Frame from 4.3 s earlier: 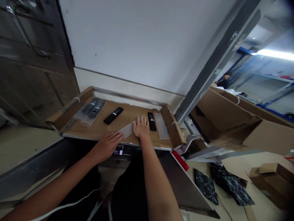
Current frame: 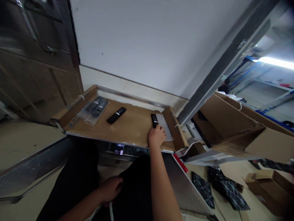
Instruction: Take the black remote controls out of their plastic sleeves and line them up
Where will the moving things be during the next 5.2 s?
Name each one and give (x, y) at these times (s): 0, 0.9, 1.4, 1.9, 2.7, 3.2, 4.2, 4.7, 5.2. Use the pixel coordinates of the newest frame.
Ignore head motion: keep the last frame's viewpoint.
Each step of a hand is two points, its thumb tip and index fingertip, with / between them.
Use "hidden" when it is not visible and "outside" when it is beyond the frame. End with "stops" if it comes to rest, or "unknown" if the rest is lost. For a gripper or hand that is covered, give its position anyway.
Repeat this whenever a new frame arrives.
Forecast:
black remote control: (117, 115) (117, 115) (133, 119) (142, 122) (151, 122) stops
black remote control: (99, 108) (99, 108) (99, 108) (99, 108) (99, 108) (99, 108) (122, 122) (119, 114) (122, 110)
translucent plastic sleeve: (96, 112) (96, 112) (96, 112) (96, 112) (96, 112) (96, 112) (115, 125) (117, 121) (121, 110)
right hand: (156, 129)/(157, 127) (148, 129)/(147, 132) (147, 129)/(148, 131) (144, 128)/(148, 129) (154, 130)/(152, 130) (151, 129)/(150, 132) (142, 131)/(144, 138) (127, 117)/(128, 120) (125, 117)/(127, 115)

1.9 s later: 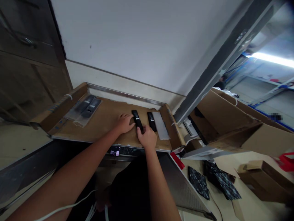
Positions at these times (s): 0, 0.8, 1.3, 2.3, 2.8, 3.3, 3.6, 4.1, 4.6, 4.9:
black remote control: (137, 121) (147, 121) stops
black remote control: (90, 109) (90, 109) (90, 109) (115, 122) (112, 114) (115, 110) (116, 111) (127, 115) (126, 114) (125, 113)
translucent plastic sleeve: (88, 112) (88, 112) (88, 112) (108, 126) (110, 121) (114, 109) (114, 109) (131, 102) (126, 101) (125, 99)
left hand: (133, 123)/(135, 117) (142, 122)/(143, 118) (120, 116)/(122, 114) (119, 126)/(121, 118) (114, 105)/(118, 108) unknown
right hand: (139, 128)/(143, 128) (150, 129)/(148, 130) (147, 129)/(146, 132) (137, 131)/(140, 138) (120, 116)/(122, 120) (119, 117)/(121, 114) (114, 119)/(120, 115) (119, 118)/(123, 115) stops

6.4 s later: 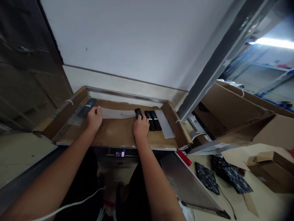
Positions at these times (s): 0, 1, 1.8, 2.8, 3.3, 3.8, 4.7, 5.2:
black remote control: (140, 118) (143, 119) (145, 121) stops
translucent plastic sleeve: (118, 114) (119, 115) (119, 113) (121, 113) (112, 113) (113, 115) (120, 119) (154, 121)
left hand: (100, 107)/(101, 112) (102, 108)/(103, 113) (102, 107)/(103, 113) (109, 113)/(111, 111) (94, 109)/(96, 107) (92, 110)/(92, 107) (103, 109)/(104, 107) (106, 110)/(106, 111)
right hand: (139, 120)/(139, 117) (141, 120)/(140, 118) (138, 113)/(138, 112) (127, 118)/(129, 107) (127, 118)/(128, 115) (132, 115)/(132, 115) (139, 121)/(139, 119) (165, 130)/(168, 129)

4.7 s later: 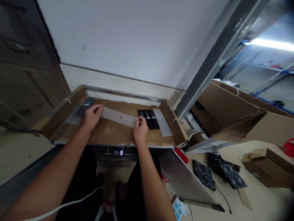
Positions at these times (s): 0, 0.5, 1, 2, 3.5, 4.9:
translucent plastic sleeve: (119, 117) (152, 119) (163, 122) stops
black remote in plastic sleeve: (82, 110) (82, 110) (82, 110) (81, 110) (106, 121) (106, 121)
left hand: (102, 108)/(103, 106) (104, 109)/(105, 110) (104, 110)/(105, 111) (98, 111)/(94, 105) (110, 124)/(109, 118) (111, 124)/(109, 122)
right hand: (138, 119)/(138, 118) (163, 128)/(166, 127) (170, 130)/(171, 129) (124, 126)/(125, 131) (128, 123)/(128, 127) (123, 148)/(124, 143)

